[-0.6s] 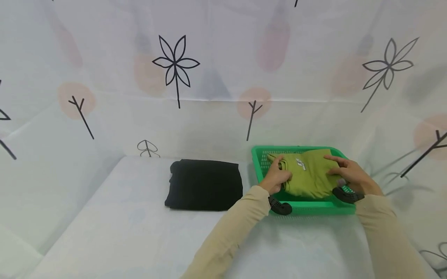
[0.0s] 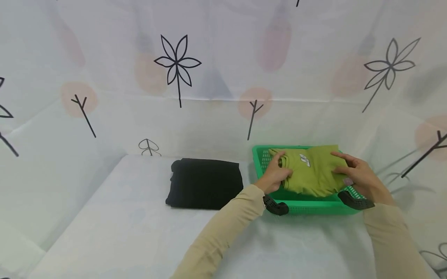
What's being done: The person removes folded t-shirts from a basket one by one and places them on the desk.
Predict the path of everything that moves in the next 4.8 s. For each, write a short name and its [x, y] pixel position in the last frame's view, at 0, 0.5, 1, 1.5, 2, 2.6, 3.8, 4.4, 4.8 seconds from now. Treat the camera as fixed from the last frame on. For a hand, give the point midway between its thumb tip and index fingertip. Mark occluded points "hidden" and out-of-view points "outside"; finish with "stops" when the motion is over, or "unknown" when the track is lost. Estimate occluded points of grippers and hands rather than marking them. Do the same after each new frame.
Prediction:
folded olive-green t-shirt: [313, 170] [313, 170] [311, 172] [306, 175] [302, 178] [289, 180] [247, 197] [222, 205] [211, 213]
left hand: [296, 163] [295, 161] [291, 162] [283, 165] [274, 167] [258, 171] [216, 191] [194, 201] [187, 207]
right hand: [338, 159] [341, 158] [343, 162] [341, 169] [339, 173] [329, 176] [287, 195] [261, 205] [249, 214]

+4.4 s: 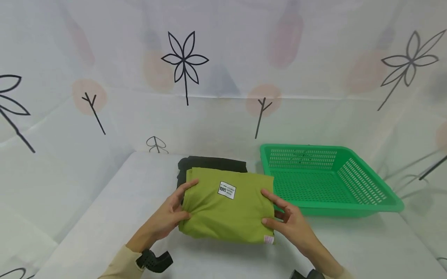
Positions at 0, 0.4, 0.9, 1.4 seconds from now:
folded olive-green t-shirt: [228, 205] [217, 213] [214, 222] [213, 227]
left hand: [201, 200] [193, 206] [191, 215] [191, 221]
right hand: [268, 206] [256, 215] [253, 224] [253, 228]

